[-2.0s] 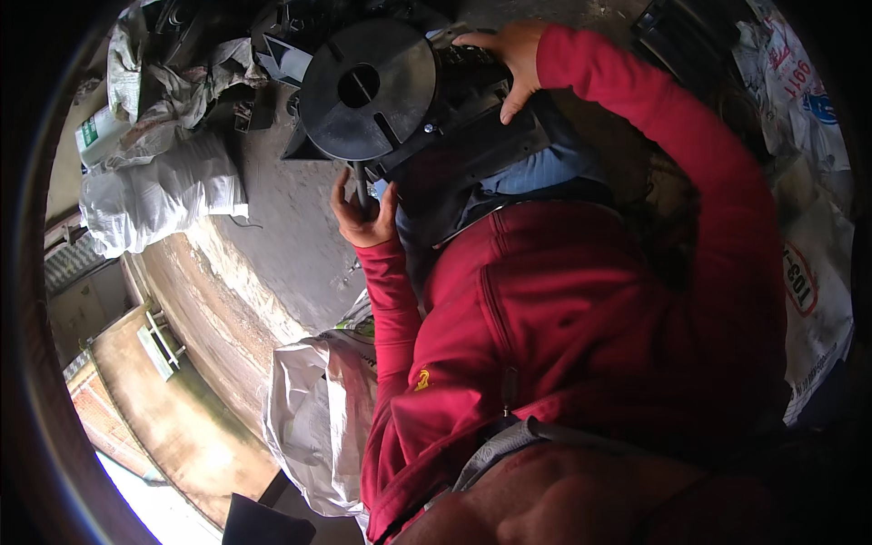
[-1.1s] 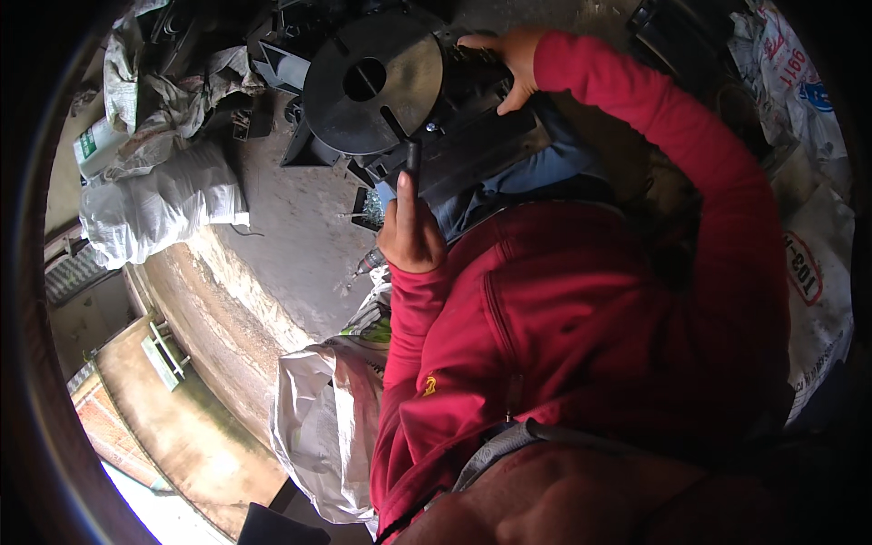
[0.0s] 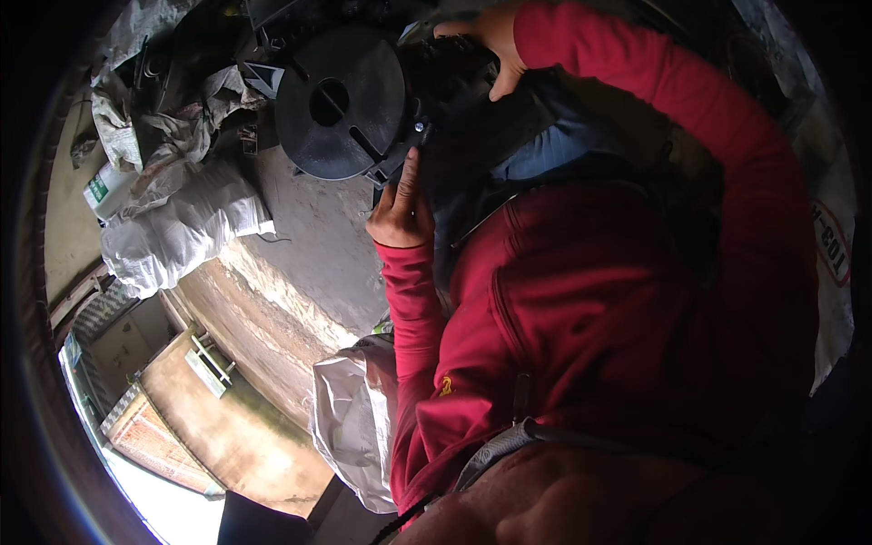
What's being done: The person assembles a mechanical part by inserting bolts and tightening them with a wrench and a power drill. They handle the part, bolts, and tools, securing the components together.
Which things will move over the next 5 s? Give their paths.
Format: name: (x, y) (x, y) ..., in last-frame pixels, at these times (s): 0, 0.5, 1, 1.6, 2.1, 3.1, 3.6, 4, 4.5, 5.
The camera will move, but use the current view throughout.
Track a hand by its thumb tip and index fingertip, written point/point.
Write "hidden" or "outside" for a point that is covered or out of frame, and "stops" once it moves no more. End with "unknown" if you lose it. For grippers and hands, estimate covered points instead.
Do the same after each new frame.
dark socket wrench: (416, 150) (401, 154) (409, 178) (419, 168) (400, 170) (434, 182) (405, 143) (425, 149) (412, 138) (403, 149)
left hand: (421, 193)/(423, 159) (403, 191)/(390, 159) (411, 202)/(403, 175) (409, 199)/(408, 172) (406, 190)/(394, 161) (415, 198)/(414, 167) (403, 187)/(393, 151) (423, 188)/(413, 151) (420, 181)/(401, 148) (412, 190)/(389, 154)

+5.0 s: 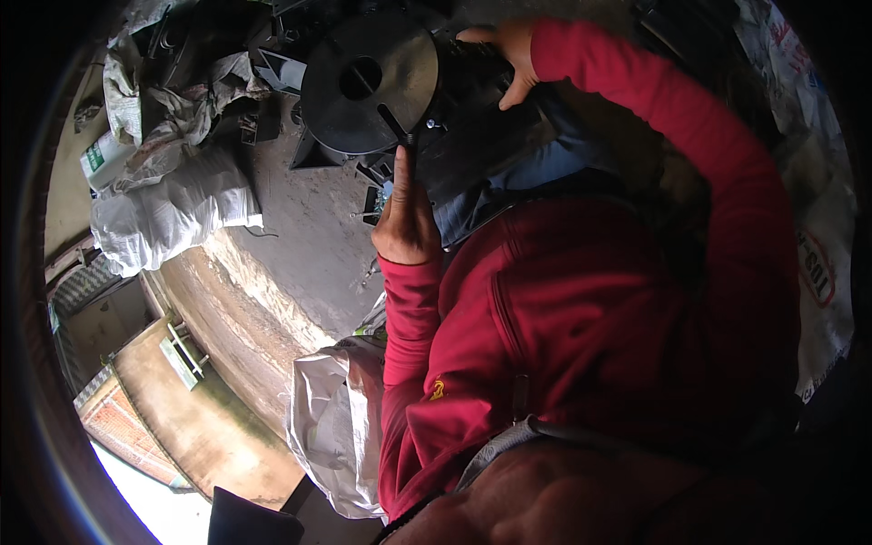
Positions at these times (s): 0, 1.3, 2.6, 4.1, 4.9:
dark socket wrench: (410, 147) (432, 136) (400, 151) (408, 134) (405, 138)
left hand: (413, 188)/(397, 150) (429, 184)/(420, 147) (401, 188)/(388, 154) (410, 174)/(397, 140) (406, 181)/(384, 148)

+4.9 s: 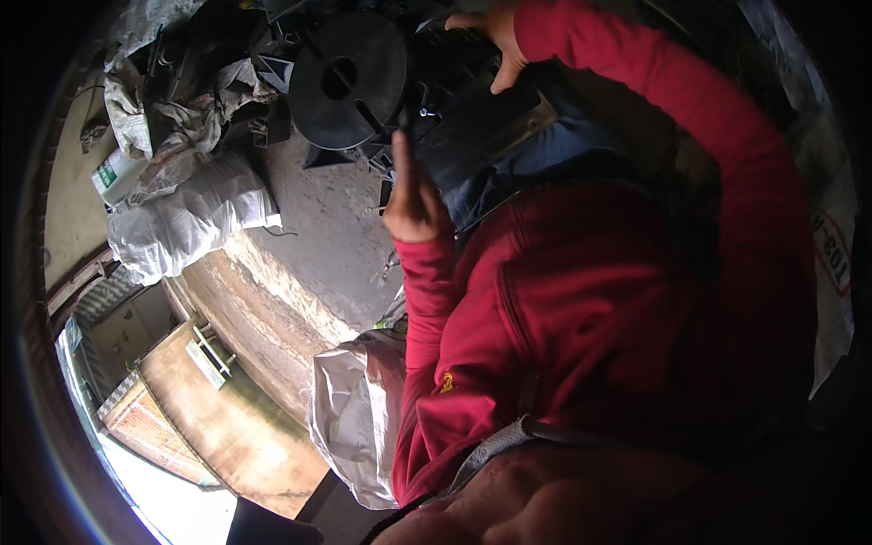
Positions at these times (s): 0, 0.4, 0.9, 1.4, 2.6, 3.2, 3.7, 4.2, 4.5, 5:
black machine housing with round slotted disc: (420, 91) (417, 87) (426, 85) (425, 86) (445, 77) (426, 93) (418, 90) (428, 89) stops
dark socket wrench: (406, 131) (421, 122) (411, 136) (425, 124) (402, 131) (415, 130) (432, 132) (414, 140) (399, 134) (435, 125)
left hand: (411, 174)/(386, 142) (424, 169)/(407, 136) (423, 175)/(399, 141) (430, 166)/(412, 133) (426, 172)/(397, 137) (433, 168)/(403, 140) (443, 171)/(426, 138) (424, 183)/(404, 149) (395, 179)/(380, 145) (427, 166)/(424, 129)
right hand: (506, 92)/(453, 28) (499, 83)/(446, 21) (506, 90)/(457, 26) (503, 90)/(449, 29) (516, 86)/(480, 21) (503, 104)/(476, 30) (501, 101)/(468, 16) (511, 91)/(467, 21) (505, 72)/(448, 16) (505, 86)/(451, 24)

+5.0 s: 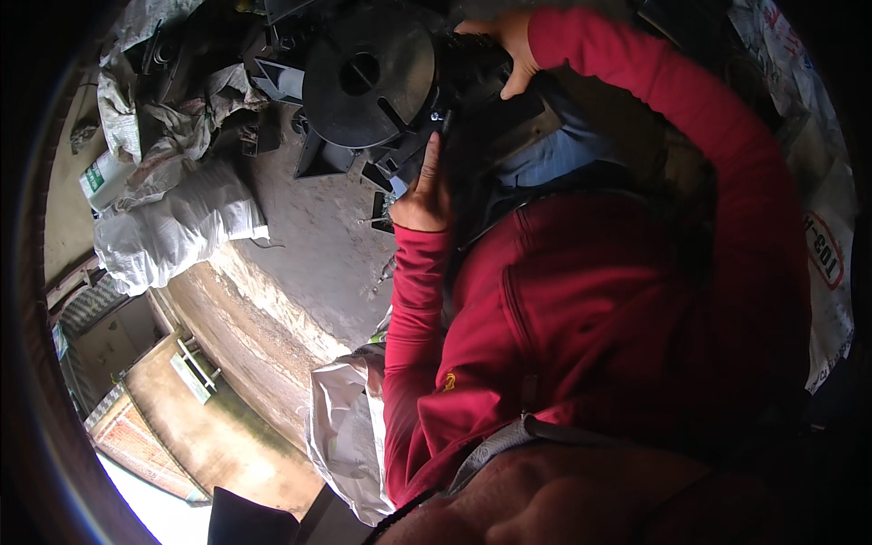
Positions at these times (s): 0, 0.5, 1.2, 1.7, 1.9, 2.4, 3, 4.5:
dark socket wrench: (443, 134) (412, 142) (398, 151) (439, 131) (433, 121) (398, 149) (419, 151) (437, 141)
left hand: (433, 175)/(432, 138) (412, 179)/(394, 148) (413, 189)/(385, 157) (431, 176)/(420, 139) (429, 167)/(415, 133) (417, 176)/(395, 140) (422, 166)/(408, 156) (428, 178)/(420, 147)

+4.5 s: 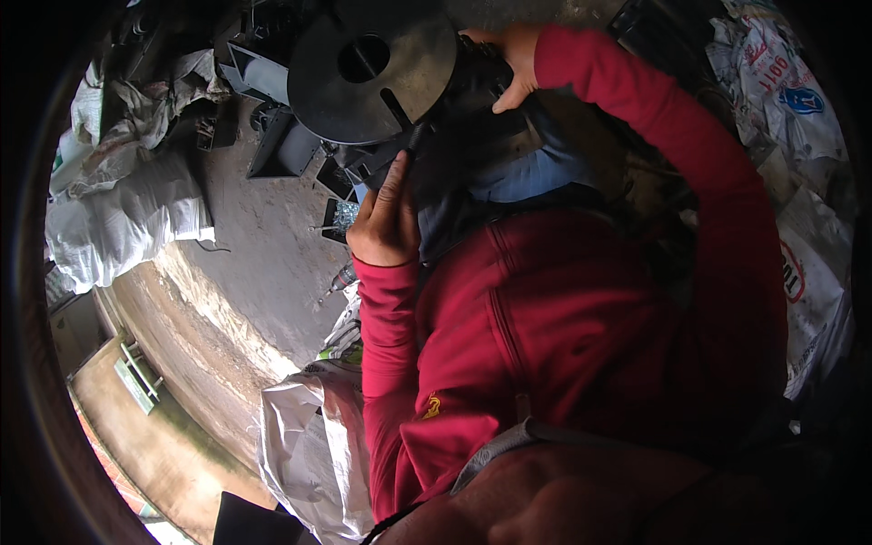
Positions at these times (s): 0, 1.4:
dark socket wrench: (411, 147) (472, 193)
left hand: (397, 187)/(394, 152) (446, 209)/(443, 183)
right hand: (501, 106)/(450, 35) (541, 72)/(533, 61)

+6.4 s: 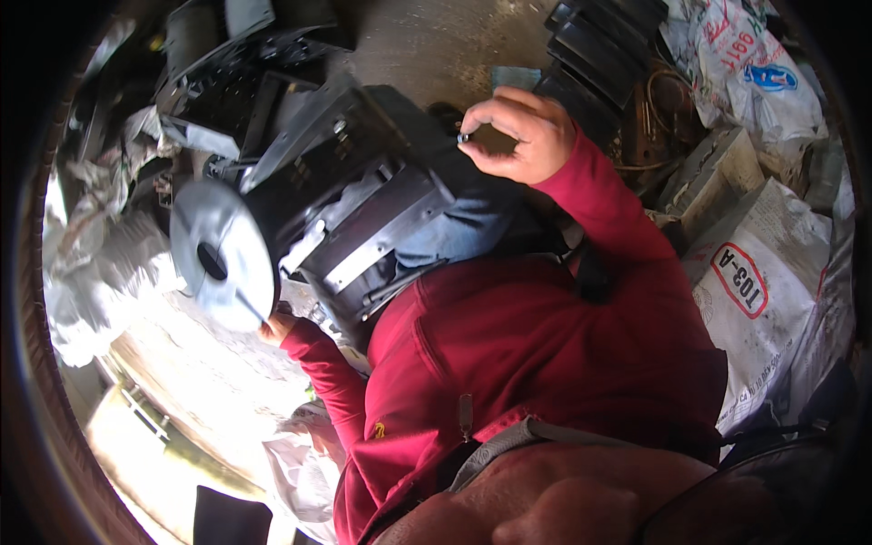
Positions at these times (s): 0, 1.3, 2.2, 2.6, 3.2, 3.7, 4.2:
small silver nut: (463, 138) (341, 280) (331, 236) (333, 240) (326, 246) (317, 262) (316, 250)
silver bolt: hidden hidden hidden hidden hidden (326, 300) (284, 289)
left hand: (248, 301)/(257, 296) (338, 290)/(341, 284) (296, 213)/(294, 213) (323, 213)/(320, 213) (356, 279)/(345, 272) (332, 309)/(321, 306) (285, 295)/(280, 291)
right hand: (471, 140)/(473, 127) (344, 274)/(339, 274) (333, 236)/(337, 240) (334, 237)/(336, 242) (330, 244)/(328, 249) (322, 259)/(323, 259) (321, 248)/(320, 249)

